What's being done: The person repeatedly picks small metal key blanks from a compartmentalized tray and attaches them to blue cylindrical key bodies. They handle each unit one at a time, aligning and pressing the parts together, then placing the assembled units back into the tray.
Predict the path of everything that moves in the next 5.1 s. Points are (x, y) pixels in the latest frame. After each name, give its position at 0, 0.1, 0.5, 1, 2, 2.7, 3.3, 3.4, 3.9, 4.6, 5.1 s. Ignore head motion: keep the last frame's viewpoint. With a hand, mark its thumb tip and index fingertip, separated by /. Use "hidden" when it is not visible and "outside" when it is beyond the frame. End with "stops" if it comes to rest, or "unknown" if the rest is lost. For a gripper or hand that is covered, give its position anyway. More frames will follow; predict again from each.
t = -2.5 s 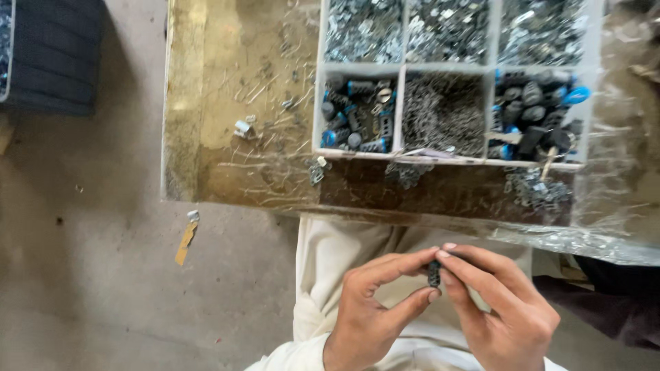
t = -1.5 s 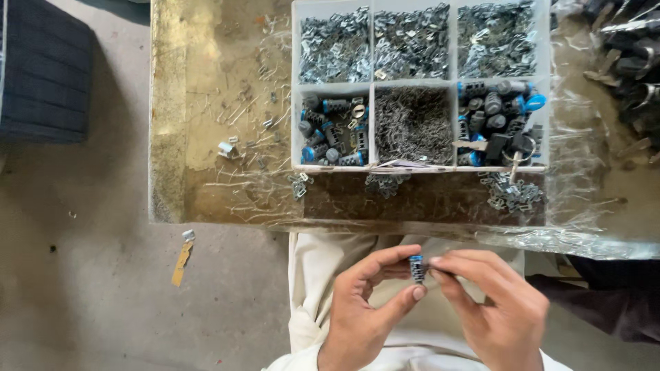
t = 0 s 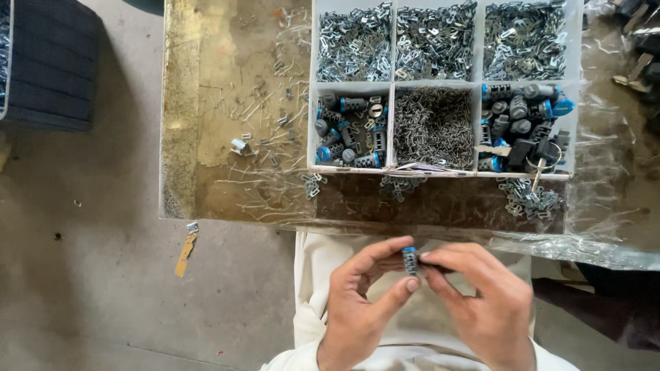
grey lock cylinder with blue cap: (410, 262) (415, 263) (430, 268) (429, 268) (428, 272) (333, 246) (330, 245) (333, 244) (363, 252) (390, 260) (393, 262)
left hand: (416, 285)/(407, 242) (422, 286)/(413, 242) (434, 291)/(428, 245) (433, 293)/(428, 249) (431, 294)/(426, 250) (344, 266)/(331, 228) (338, 265)/(326, 229) (340, 264)/(328, 227) (369, 275)/(358, 235) (396, 285)/(387, 240) (401, 286)/(392, 241)
right hand: (429, 270)/(432, 247) (438, 273)/(443, 252) (441, 274)/(446, 258) (505, 233)/(512, 213) (442, 283)/(445, 266) (351, 226)/(330, 186) (354, 218)/(339, 184) (353, 216)/(339, 182) (386, 254)/(386, 235) (413, 262)/(416, 248) (417, 269)/(421, 255)

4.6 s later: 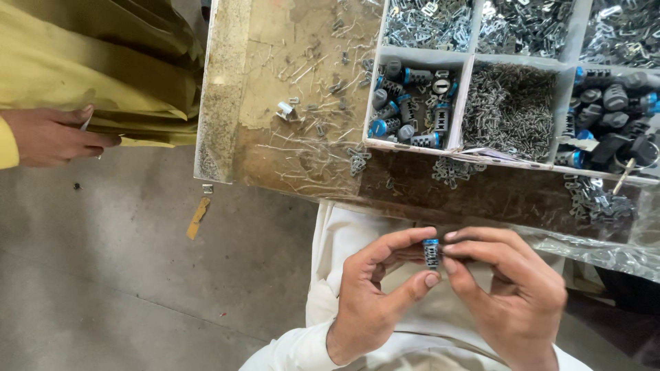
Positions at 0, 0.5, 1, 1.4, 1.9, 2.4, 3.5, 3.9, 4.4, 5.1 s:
grey lock cylinder with blue cap: (431, 254) (435, 256) (423, 248) (376, 230) (433, 248) (454, 258) (515, 266) (539, 273) (563, 296) hidden
black-headed keys on a ring: (622, 149) (622, 149) (622, 149) (622, 149) (622, 149) (622, 149) (579, 267) (595, 275) (549, 280) hidden
left hand: (436, 280)/(430, 231) (442, 282)/(436, 234) (426, 271)/(420, 224) (385, 251)/(374, 211) (437, 272)/(432, 226) (450, 279)/(452, 235) (508, 283)/(512, 254) (529, 289)/(538, 259) (567, 312)/(559, 279) (440, 96)/(433, 86)
right hand: (454, 258)/(461, 244) (461, 267)/(470, 253) (447, 261)/(443, 235) (412, 224)/(410, 199) (445, 262)/(452, 246) (468, 260)/(471, 235) (595, 262)/(586, 240) (573, 278)/(571, 249) (546, 283)/(532, 255) (631, 226)/outside

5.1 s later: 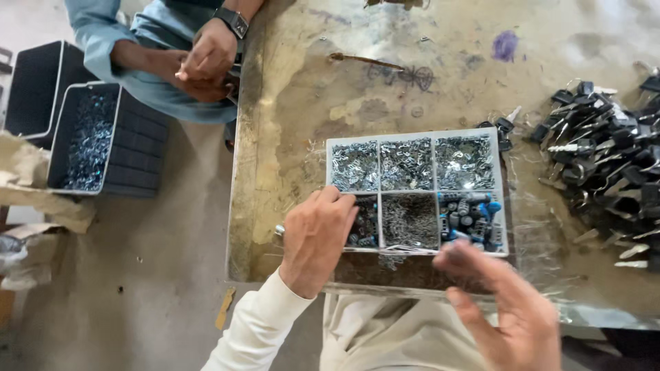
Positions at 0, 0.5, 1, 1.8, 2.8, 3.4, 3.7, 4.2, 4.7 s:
grey lock cylinder with blue cap: hidden hidden (374, 231) (394, 213) (402, 215) (402, 211) (399, 210) (399, 211) (395, 207)
left hand: (356, 209)/(351, 204) (346, 204)/(346, 194) (362, 237)/(359, 228) (395, 227)/(391, 196) (400, 232)/(404, 198) (402, 228)/(403, 195) (401, 226)/(400, 191) (401, 226)/(400, 193) (397, 222)/(394, 188)
right hand: (454, 287)/(464, 239) (394, 298)/(390, 268) (411, 275)/(414, 241) (413, 230)/(411, 206) (414, 221)/(417, 207) (414, 218)/(419, 207) (414, 218)/(417, 206) (412, 218)/(412, 204) (412, 218)/(410, 203)

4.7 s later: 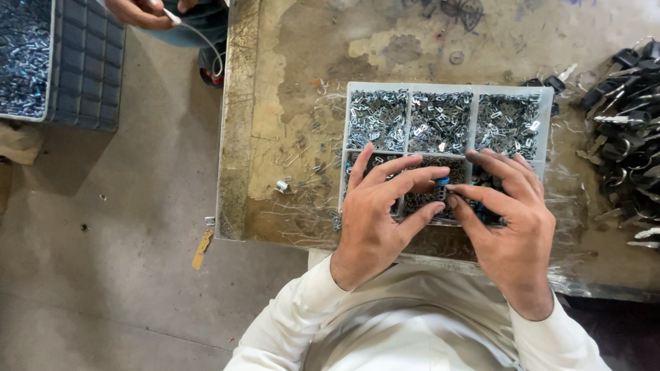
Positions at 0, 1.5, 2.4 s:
left hand: (440, 206)/(443, 168) (446, 215)/(451, 180) (447, 213)/(451, 176)

